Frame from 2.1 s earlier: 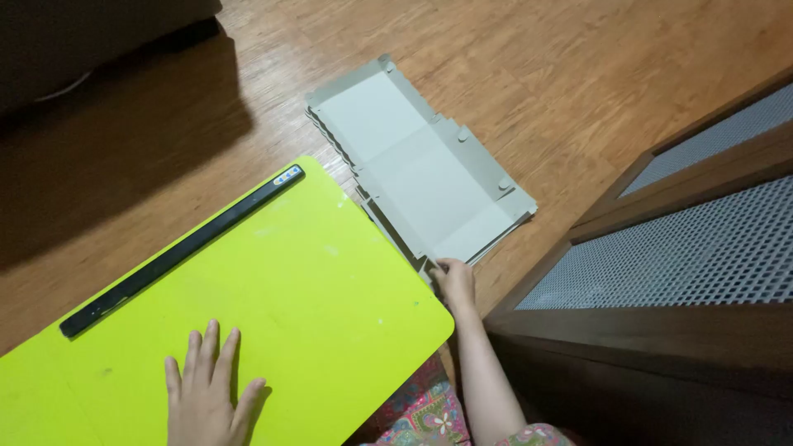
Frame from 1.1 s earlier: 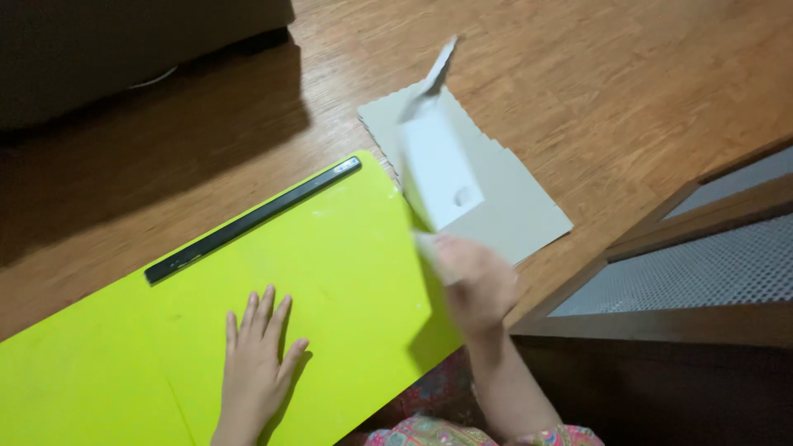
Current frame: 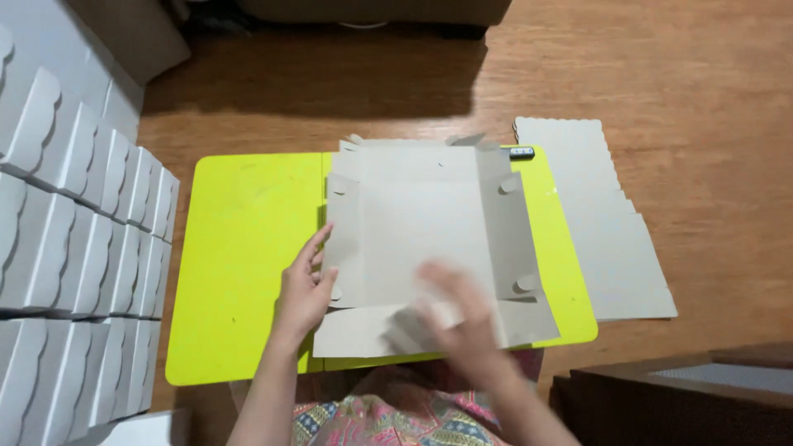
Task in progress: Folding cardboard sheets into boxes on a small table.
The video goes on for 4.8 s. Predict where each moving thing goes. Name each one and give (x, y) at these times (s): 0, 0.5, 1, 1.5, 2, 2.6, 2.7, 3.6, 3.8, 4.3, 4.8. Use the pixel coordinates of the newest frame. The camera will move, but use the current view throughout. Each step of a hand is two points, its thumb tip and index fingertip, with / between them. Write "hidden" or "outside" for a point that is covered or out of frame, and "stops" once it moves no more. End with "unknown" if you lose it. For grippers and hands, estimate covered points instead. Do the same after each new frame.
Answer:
scalloped cardboard box blank: (421, 235) (387, 247) (385, 250) (385, 237) (385, 226) (384, 230) (384, 229) (388, 228) (390, 242) (394, 250) (393, 249)
left hand: (333, 271)/(332, 224) (299, 317)/(293, 273) (335, 400)/(351, 340) (318, 326)/(307, 280) (410, 386)/(396, 310) (375, 378)/(334, 313) (385, 377)/(333, 311) (306, 376)/(285, 314) (296, 381)/(290, 322) (276, 376)/(271, 364) (279, 422)/(253, 393)
right hand: (419, 305)/(423, 274) (466, 321)/(469, 284) (477, 392)/(456, 324) (483, 316)/(488, 280) (397, 369)/(394, 313) (419, 382)/(442, 315) (411, 382)/(439, 312) (472, 363)/(478, 314) (490, 362)/(489, 318) (509, 373)/(551, 327) (499, 369)/(490, 342)

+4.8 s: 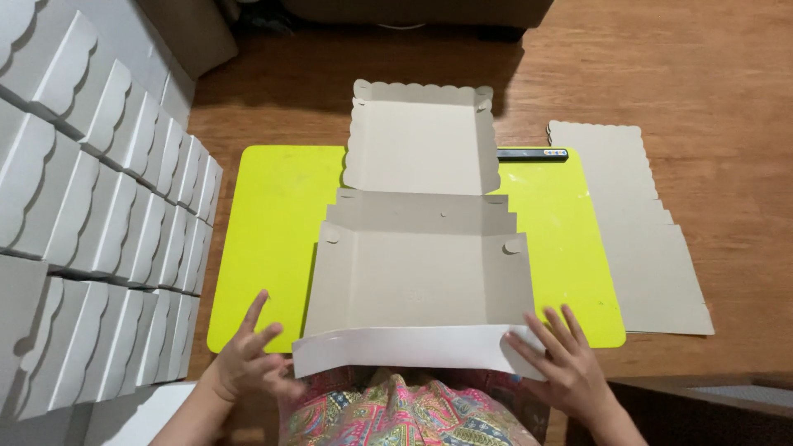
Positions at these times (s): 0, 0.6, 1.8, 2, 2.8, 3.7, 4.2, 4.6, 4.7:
scalloped cardboard box blank: (419, 240) (418, 247) (425, 247) (425, 253) (424, 258) (418, 260) stops
left hand: (303, 396)/(283, 363) (324, 352)/(333, 329) (348, 223)/(321, 207) (352, 235)/(339, 190) (435, 307)/(427, 252) (436, 323)/(412, 238) (418, 344)/(407, 240) (397, 344)/(399, 245) (399, 334)/(389, 241)
right hand: (517, 367)/(510, 338) (534, 363)/(515, 337) (511, 224)/(522, 229) (506, 228)/(533, 205) (431, 302)/(452, 251) (416, 293)/(445, 235) (424, 350)/(426, 250) (436, 355)/(430, 247) (443, 357)/(436, 244)

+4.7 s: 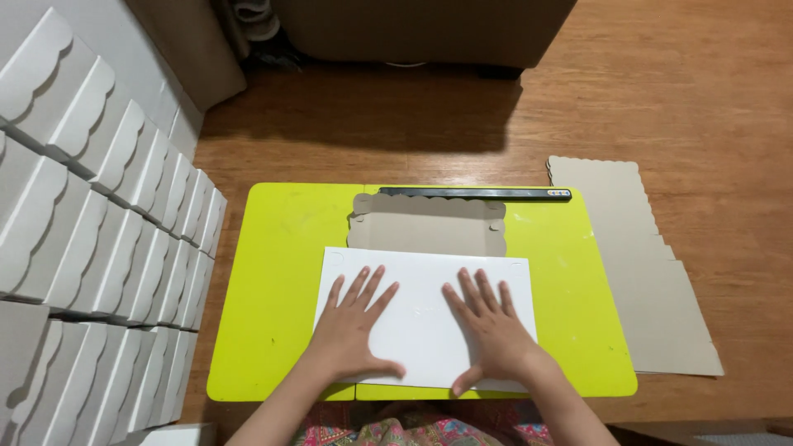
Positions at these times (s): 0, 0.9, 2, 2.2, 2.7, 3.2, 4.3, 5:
scalloped cardboard box blank: (425, 301) (428, 296) (429, 352) (429, 352) (429, 351) (456, 288) (422, 265) (437, 280)
left hand: (406, 376)/(398, 283) (335, 308)/(300, 272) (311, 349)/(326, 299) (303, 417)/(307, 316) (345, 377)/(364, 338) (337, 337)/(327, 307) (358, 307)/(333, 306) (347, 314)/(340, 311)
right hand: (451, 401)/(446, 285) (529, 323)/(551, 284) (571, 380)/(543, 326) (561, 400)/(540, 335) (544, 377)/(509, 357) (544, 349)/(549, 328) (516, 327)/(549, 282) (530, 280)/(531, 252)

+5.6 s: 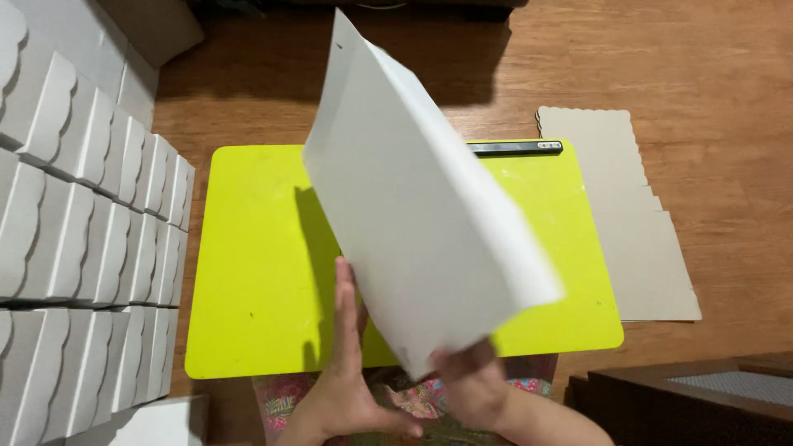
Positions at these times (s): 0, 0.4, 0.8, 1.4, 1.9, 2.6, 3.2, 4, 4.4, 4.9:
scalloped cardboard box blank: (415, 217) (324, 243) (319, 239) (412, 226) (421, 238) (421, 220) (423, 222) (409, 239) stops
left hand: (423, 433)/(342, 284) (303, 340)/(303, 369) (222, 295)/(197, 281) (327, 191)/(289, 146) (314, 295)/(354, 267) (355, 260)/(325, 230) (376, 272)/(406, 252) (426, 320)/(407, 249) (414, 323)/(402, 250) (398, 286)/(363, 227)
right hand: (435, 360)/(455, 310) (360, 367)/(351, 282) (562, 248)/(542, 200) (513, 260)/(486, 254) (509, 282)/(497, 271) (489, 256)/(513, 234) (488, 268)/(475, 240) (424, 317)/(429, 263) (436, 319)/(437, 261) (438, 319)/(440, 266)

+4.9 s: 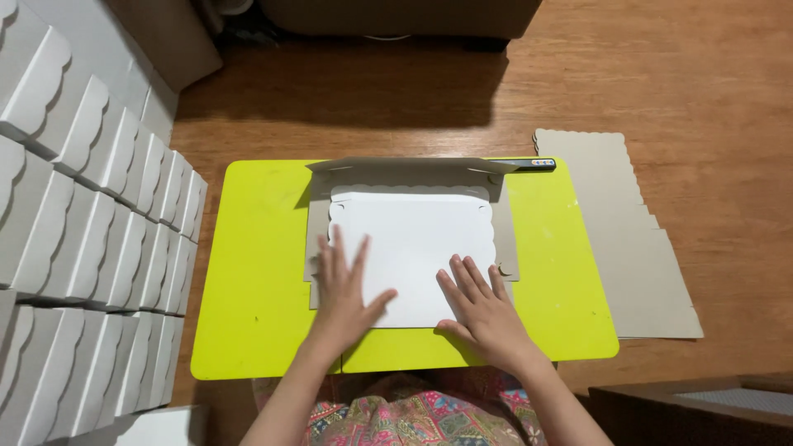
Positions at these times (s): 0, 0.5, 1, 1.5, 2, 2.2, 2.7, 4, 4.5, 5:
scalloped cardboard box blank: (413, 245) (408, 248) (410, 286) (411, 308) (400, 305) (394, 271) (464, 318) (398, 229) (406, 228) (406, 227)
left hand: (398, 290)/(366, 234) (363, 274)/(327, 231) (326, 353)/(331, 364) (317, 348)/(326, 329) (317, 354)/(333, 360) (340, 369)/(331, 371) (337, 277)/(301, 243) (322, 349)/(272, 334) (270, 325)/(201, 308) (409, 423)/(397, 377)
right hand: (436, 325)/(439, 273) (486, 278)/(491, 257) (549, 325)/(539, 332) (529, 362)/(503, 366) (525, 346)/(512, 327) (511, 288)/(518, 275) (577, 232)/(556, 222) (510, 278)/(523, 238) (485, 293)/(506, 244) (491, 328)/(483, 306)

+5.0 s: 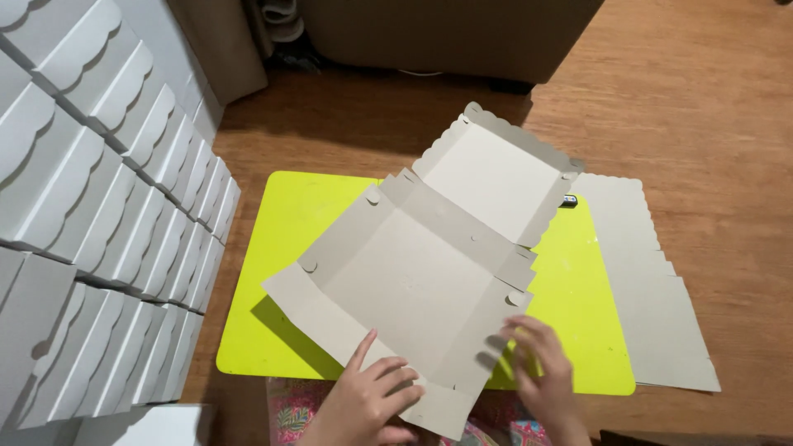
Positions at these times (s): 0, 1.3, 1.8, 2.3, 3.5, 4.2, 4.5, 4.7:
scalloped cardboard box blank: (434, 248) (431, 247) (431, 239) (430, 234) stops
left hand: (424, 439)/(416, 392) (417, 360)/(422, 357) (419, 354)/(423, 351) (413, 360)/(416, 360) (410, 357)/(411, 355) (414, 360)/(419, 348) stops
right hand: (508, 355)/(502, 332) (451, 380)/(446, 371) (434, 373)/(427, 359) (427, 370)/(432, 369) (429, 369)/(419, 359) (424, 365)/(423, 358) (428, 364)/(420, 355) (424, 358)/(425, 356)

